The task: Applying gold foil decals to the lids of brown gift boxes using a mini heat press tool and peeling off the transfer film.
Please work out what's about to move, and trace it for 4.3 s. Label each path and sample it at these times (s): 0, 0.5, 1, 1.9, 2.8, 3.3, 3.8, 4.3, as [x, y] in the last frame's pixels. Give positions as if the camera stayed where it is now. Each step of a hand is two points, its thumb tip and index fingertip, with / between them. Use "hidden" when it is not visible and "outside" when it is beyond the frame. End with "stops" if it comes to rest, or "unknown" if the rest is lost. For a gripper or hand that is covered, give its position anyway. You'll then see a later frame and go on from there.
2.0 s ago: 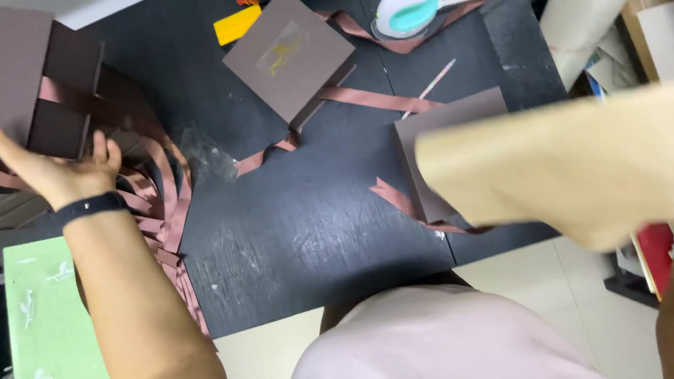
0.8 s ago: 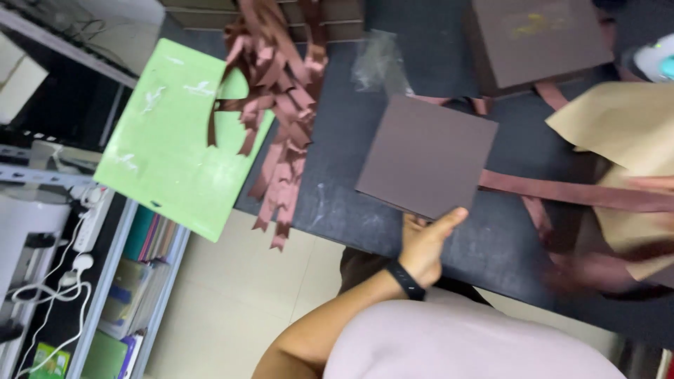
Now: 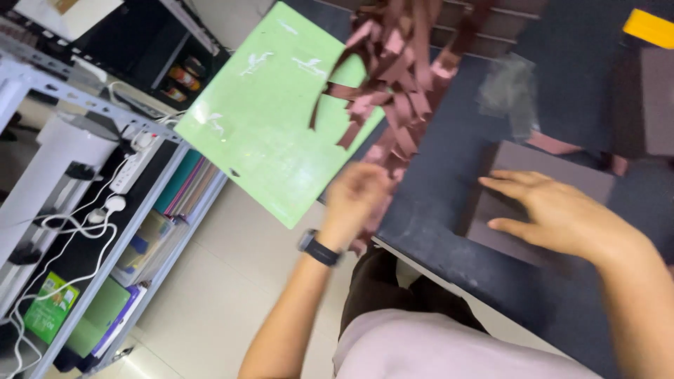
brown gift box: [539, 202] [539, 202] [539, 202] [539, 202] [539, 202] [539, 202] [539, 202] [519, 204]
gold foil decal on clear film: [212, 122] [212, 122] [214, 117] [410, 98] [549, 178] [552, 201] [540, 198] [643, 211]
left hand: [387, 183]/[384, 175] [222, 140]/[207, 134] [221, 144]/[215, 138] [394, 135]/[387, 117] [564, 175]/[568, 175] [572, 197]/[577, 193] [561, 195]/[561, 191] [483, 184]/[477, 174]
right hand: [492, 226]/[482, 181] [247, 142]/[237, 127] [217, 140]/[212, 119] [404, 128]/[412, 122] [550, 215]/[556, 194] [595, 205]/[599, 198] [580, 202]/[580, 198] outside

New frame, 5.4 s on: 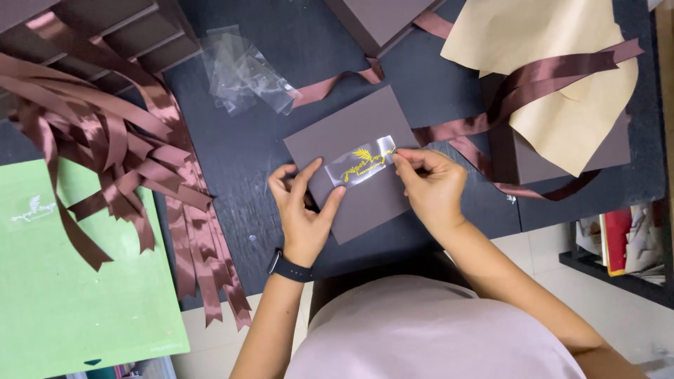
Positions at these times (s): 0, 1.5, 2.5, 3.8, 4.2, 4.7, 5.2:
gold foil decal on clear film: [360, 162] [345, 151] [354, 162] [382, 188] [388, 185] [369, 171] [360, 155]
left hand: [343, 191]/[319, 162] [345, 173]/[320, 118] [351, 187]/[342, 137] [365, 201]/[368, 151] [368, 204]/[378, 161] [334, 172]/[340, 164] [328, 163]/[326, 148]
right hand: [396, 157]/[398, 151] [385, 147]/[381, 137] [363, 173]/[382, 142] [455, 170]/[458, 132] [415, 164]/[413, 169] [403, 163]/[405, 171] [395, 161]/[402, 168]

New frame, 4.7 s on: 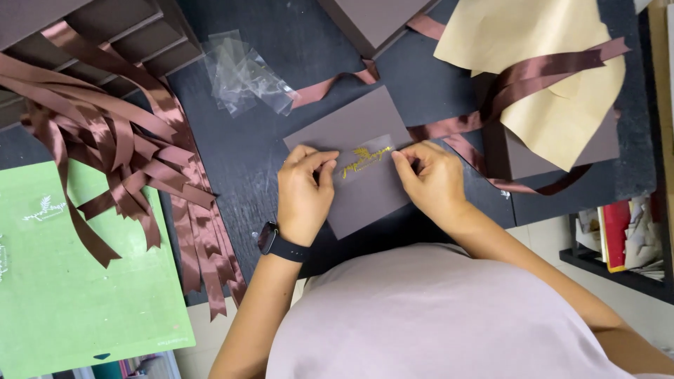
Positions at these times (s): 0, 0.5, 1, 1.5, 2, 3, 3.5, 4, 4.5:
brown gift box: [356, 162] [356, 162] [356, 162] [356, 162] [356, 162] [356, 162] [356, 162] [366, 156] [373, 154]
white and teal mini heat press: outside outside outside outside outside outside outside outside [392, 147]
left hand: [331, 163]/[338, 155] [326, 155]/[324, 140] [327, 153]/[325, 138] [327, 152]/[325, 138] [327, 152]/[326, 140] [397, 208]/[390, 160] [383, 207]/[341, 164] [379, 192]/[310, 175] [381, 198]/[312, 175]
right hand: [398, 154]/[400, 162] [391, 153]/[398, 159] [390, 149]/[395, 155] [391, 150]/[396, 155] [391, 150]/[396, 154] [397, 155]/[411, 148] outside outside [373, 167]/[374, 147]

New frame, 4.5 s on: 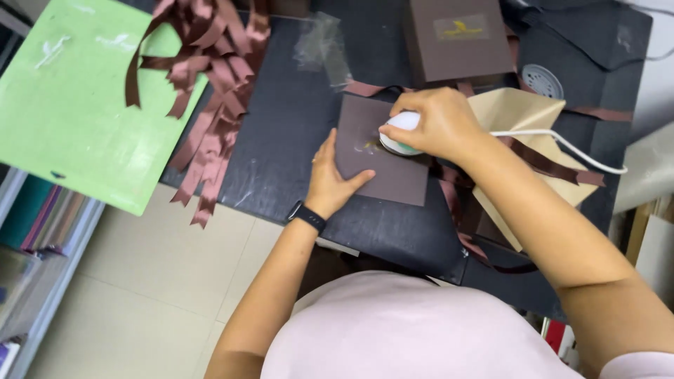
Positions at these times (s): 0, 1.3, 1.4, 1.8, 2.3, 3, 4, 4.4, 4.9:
white and teal mini heat press: [404, 134] [373, 140] [375, 141] [389, 137] [406, 138] [391, 141] [382, 138] [375, 144] [381, 141]
left hand: [373, 175]/[333, 129] [370, 178]/[331, 131] [369, 177]/[331, 130] [368, 175]/[355, 140] [368, 175]/[355, 141] [369, 176]/[355, 141] [370, 175]/[344, 132] [371, 176]/[339, 127] [371, 176]/[337, 127]
right hand: [385, 132]/[394, 118] [364, 139]/[374, 123] [368, 141]/[377, 125] [380, 129]/[394, 119] [396, 130]/[409, 120] [380, 134]/[394, 123] [376, 135]/[387, 122] [365, 143]/[377, 129] [371, 139]/[384, 126]

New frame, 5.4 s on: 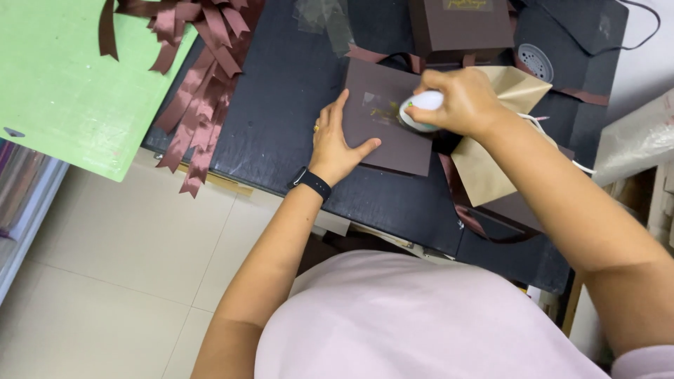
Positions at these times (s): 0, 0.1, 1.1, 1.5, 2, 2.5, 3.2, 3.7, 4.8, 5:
brown gift box: [388, 116] [389, 118] [388, 117] [388, 115] [388, 115] [387, 116] [388, 116] [387, 116] [394, 85] [395, 77]
white and teal mini heat press: [422, 111] [428, 110] [438, 109] [389, 100] [412, 102] [416, 103] [430, 108] [421, 109] [564, 47] [558, 45]
left hand: [379, 141]/[346, 91] [379, 144]/[347, 90] [378, 140]/[346, 90] [379, 141]/[346, 89] [379, 140]/[343, 89] [378, 140]/[342, 88] [378, 143]/[343, 88] [379, 142]/[343, 87] [387, 133]/[376, 103] [388, 125]/[378, 94]
right hand: [411, 109]/[423, 97] [417, 109]/[428, 94] [428, 109]/[441, 95] [376, 101]/[386, 85] [398, 93]/[415, 82] [401, 92]/[423, 85] [417, 102]/[437, 89] [409, 108]/[424, 93] [559, 50]/[564, 32] [554, 44]/[557, 30]

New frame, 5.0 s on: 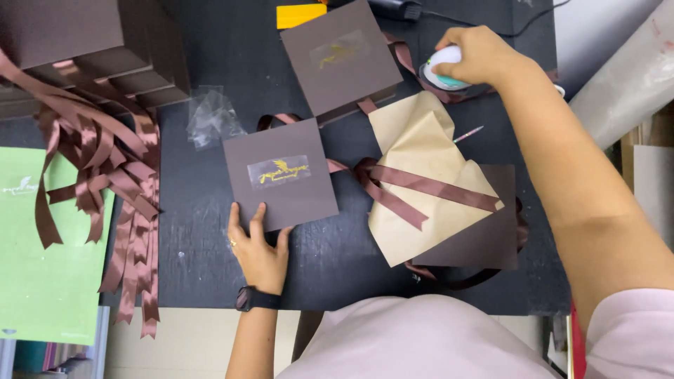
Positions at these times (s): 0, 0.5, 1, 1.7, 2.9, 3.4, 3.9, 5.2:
tan protective sheet: [427, 181] [431, 171] [311, 98] [177, 209] stops
brown gift box: [469, 219] [469, 219] [469, 219] hidden [451, 207] [417, 194] [210, 1] [161, 2]
gold foil decal on clear film: [21, 187] [21, 187] [21, 187] [21, 187] hidden [416, 284] [191, 290] [135, 259]
brown gift box: [68, 32] [68, 32] [68, 32] [68, 32] [68, 32] [68, 32] [68, 32] [97, 21]
left hand: [287, 227]/[262, 207] [284, 218]/[258, 199] [212, 258]/[186, 235] [16, 191]/outside [346, 244]/[351, 240] [387, 265]/[390, 259] [142, 284]/[147, 287] [96, 265]/[101, 262]
right hand: [439, 71]/[440, 51] [447, 113]/[441, 102] [278, 203]/[276, 201] [134, 295]/[133, 276] [487, 238]/[491, 230] [458, 222]/[474, 189] [235, 4]/outside [118, 25]/[167, 45]

